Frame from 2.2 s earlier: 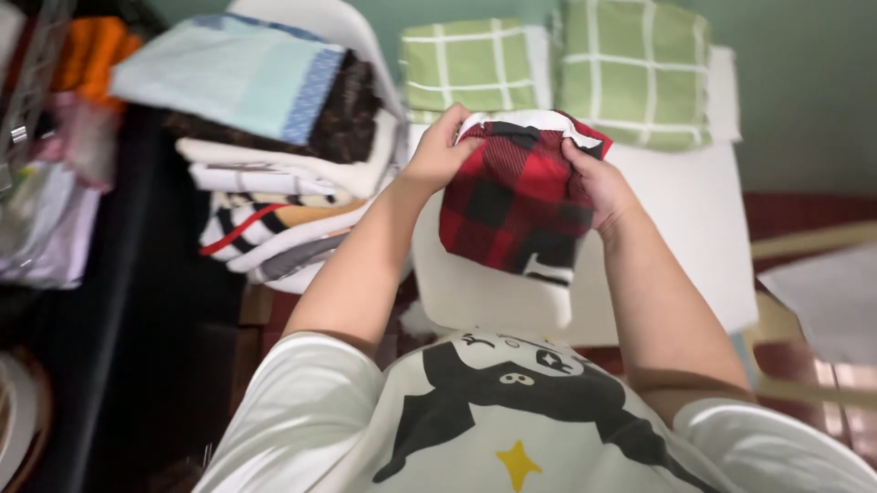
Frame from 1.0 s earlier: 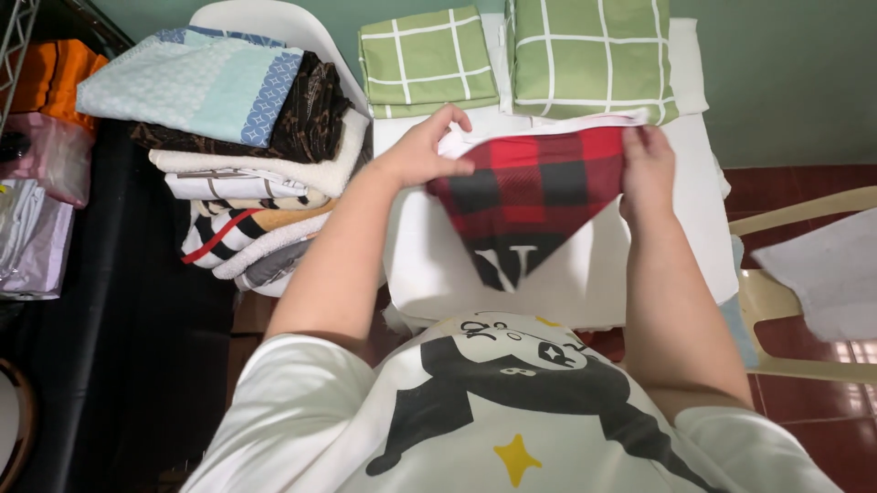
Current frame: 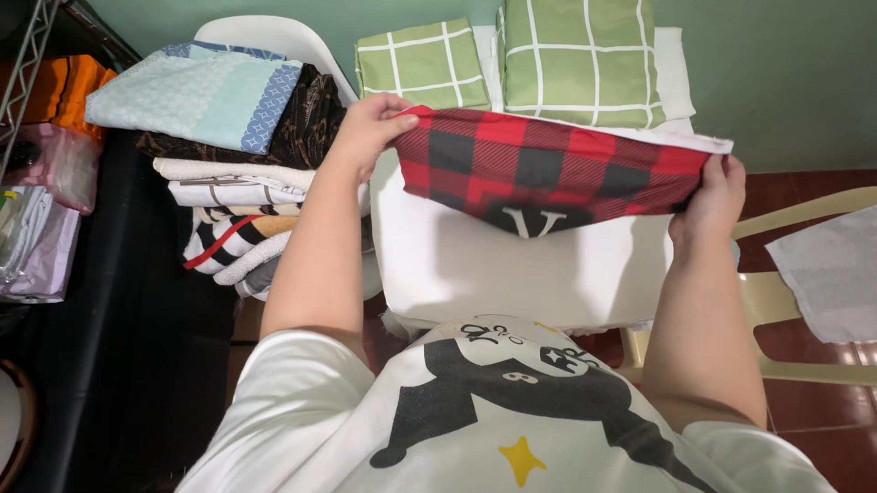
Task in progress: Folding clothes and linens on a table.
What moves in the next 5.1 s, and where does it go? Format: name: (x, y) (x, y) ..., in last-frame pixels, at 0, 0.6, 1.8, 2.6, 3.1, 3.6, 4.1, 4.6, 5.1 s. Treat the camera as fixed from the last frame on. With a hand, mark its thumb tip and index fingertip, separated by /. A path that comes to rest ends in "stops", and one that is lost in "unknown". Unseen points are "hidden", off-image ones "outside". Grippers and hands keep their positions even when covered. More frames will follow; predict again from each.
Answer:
red and black plaid pillowcase: (548, 167) (511, 191) (513, 200) (516, 186) (520, 192) (489, 212) (473, 196) (508, 181) (601, 3)
left hand: (414, 118)/(414, 108) (443, 146)/(444, 139) (488, 161)/(478, 161) (409, 131)/(403, 126) (408, 137)/(404, 133) (383, 168)/(377, 168) (378, 126)/(381, 128) (397, 135)/(402, 126) (359, 53)/(364, 30)
right hand: (722, 151)/(715, 143) (534, 166)/(530, 163) (514, 153)/(512, 154) (651, 156)/(652, 163) (674, 171)/(678, 175) (604, 222)/(607, 195) (565, 244)/(559, 214) (661, 152)/(650, 145) (794, 64)/(795, 58)

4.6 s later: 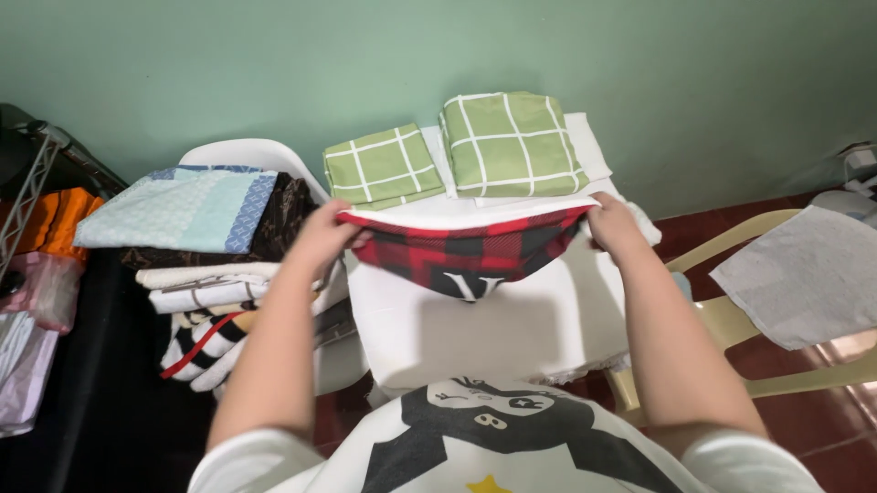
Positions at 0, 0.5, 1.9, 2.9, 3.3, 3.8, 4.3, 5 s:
red and black plaid pillowcase: (466, 249) (510, 106) (464, 280) (462, 284) (463, 281) (453, 294) (462, 301) (449, 298)
left hand: (359, 222)/(363, 213) (317, 162)/(319, 145) (349, 261)/(342, 263) (352, 283)/(328, 265) (349, 312)/(354, 284) (374, 294)/(356, 261) (365, 264)/(354, 252) (347, 261)/(346, 253)
right hand: (592, 208)/(582, 202) (670, 134)/(669, 130) (569, 253)/(569, 256) (568, 267)/(569, 246) (572, 291)/(564, 270) (516, 286)/(537, 260) (499, 266)/(513, 242) (367, 254)/(368, 248)

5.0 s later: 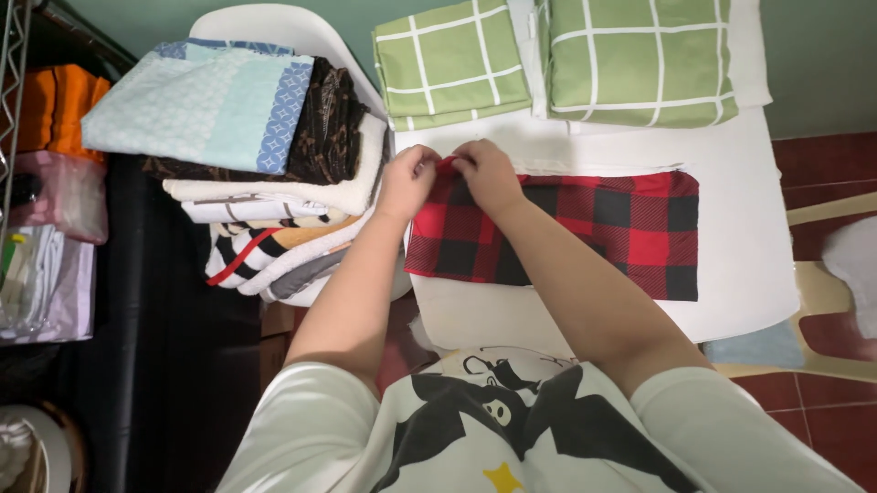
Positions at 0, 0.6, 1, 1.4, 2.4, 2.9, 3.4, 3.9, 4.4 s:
red and black plaid pillowcase: (555, 227) (556, 228) (561, 217) (576, 232) (623, 227) (620, 244) (628, 247) (621, 235) (606, 240)
left hand: (434, 168)/(433, 159) (450, 167)/(448, 158) (441, 173)/(417, 147) (450, 228)/(439, 217) (671, 255)/(673, 234) (562, 263)/(562, 227) (572, 201)/(575, 171) (600, 240)/(607, 204) (537, 233)/(514, 208)
right hand: (457, 162)/(458, 154) (469, 163)/(470, 156) (470, 187)/(470, 153) (505, 230)/(518, 192) (676, 215)/(661, 201) (670, 242)/(652, 215) (660, 251)/(657, 214) (613, 223)/(615, 190) (649, 235)/(674, 222)

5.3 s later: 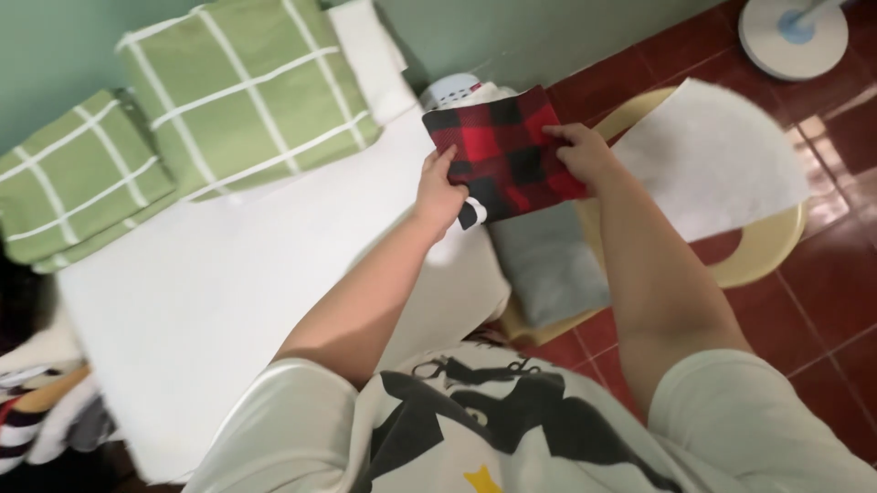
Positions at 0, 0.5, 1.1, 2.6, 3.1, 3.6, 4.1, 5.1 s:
red and black plaid pillowcase: (504, 155) (512, 101) (501, 132) (489, 176) stops
light blue patterned cloth: outside outside outside outside outside outside outside (293, 285)
left hand: (461, 187)/(457, 144) (471, 141)/(448, 104) (481, 191)/(484, 189) (281, 289)/(268, 266) (24, 345)/outside outside outside (239, 315)/(219, 306)
right hand: (561, 154)/(543, 128) (550, 105)/(531, 79) (551, 157)/(538, 143) (335, 266)/(329, 254) (71, 350)/(64, 339) outside outside (394, 288)/(411, 273)

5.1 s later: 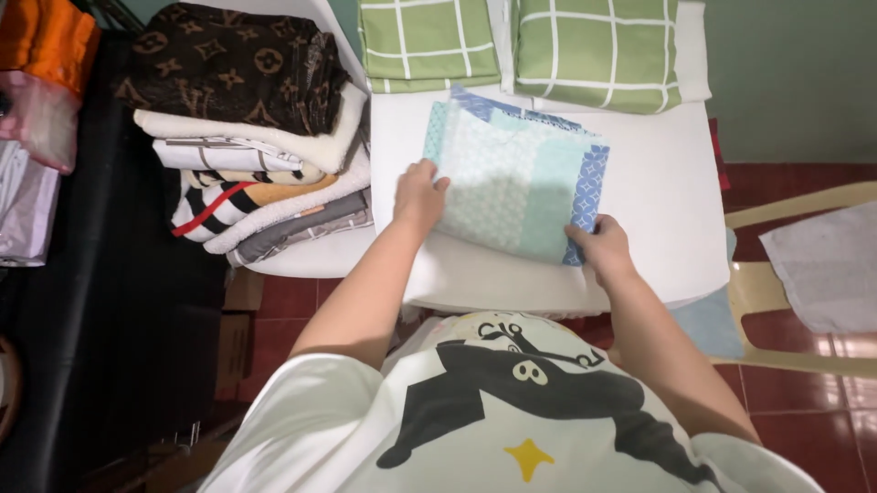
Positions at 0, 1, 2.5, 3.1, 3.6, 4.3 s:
light blue patterned cloth: (513, 178) (515, 190) (528, 152) (516, 199) (506, 183) (500, 166)
left hand: (448, 183)/(431, 171) (490, 189)/(499, 172) (444, 179)/(418, 149) (441, 190)/(431, 193) (480, 207)/(491, 182) (465, 144)/(455, 107)
right hand: (567, 228)/(578, 225) (566, 192)/(561, 174) (593, 214)/(620, 182) (604, 219)/(607, 231) (496, 196)/(484, 170) (539, 169)/(571, 148)

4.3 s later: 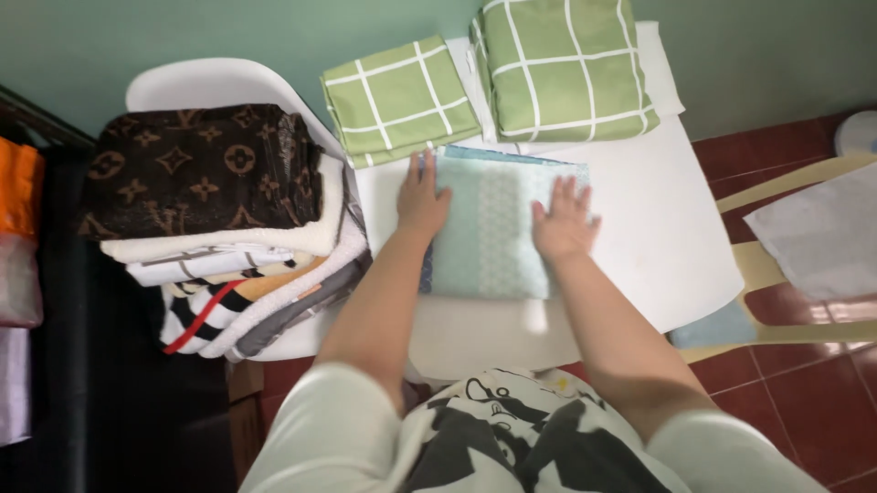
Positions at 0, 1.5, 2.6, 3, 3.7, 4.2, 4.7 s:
light blue patterned cloth: (502, 223) (557, 60) (572, 81) (557, 70) (617, 105) (616, 202) (562, 233)
left hand: (449, 189)/(431, 152) (483, 81)/(468, 78) (572, 111)/(552, 68) (488, 97)/(445, 95) (548, 126)/(526, 105) (551, 207)/(539, 188) (496, 226)/(487, 200)
right hand: (532, 205)/(560, 176) (629, 92)/(626, 92) (577, 96)/(606, 62) (621, 102)/(645, 94) (694, 149)/(683, 131) (704, 257)/(686, 247) (667, 242)/(635, 248)

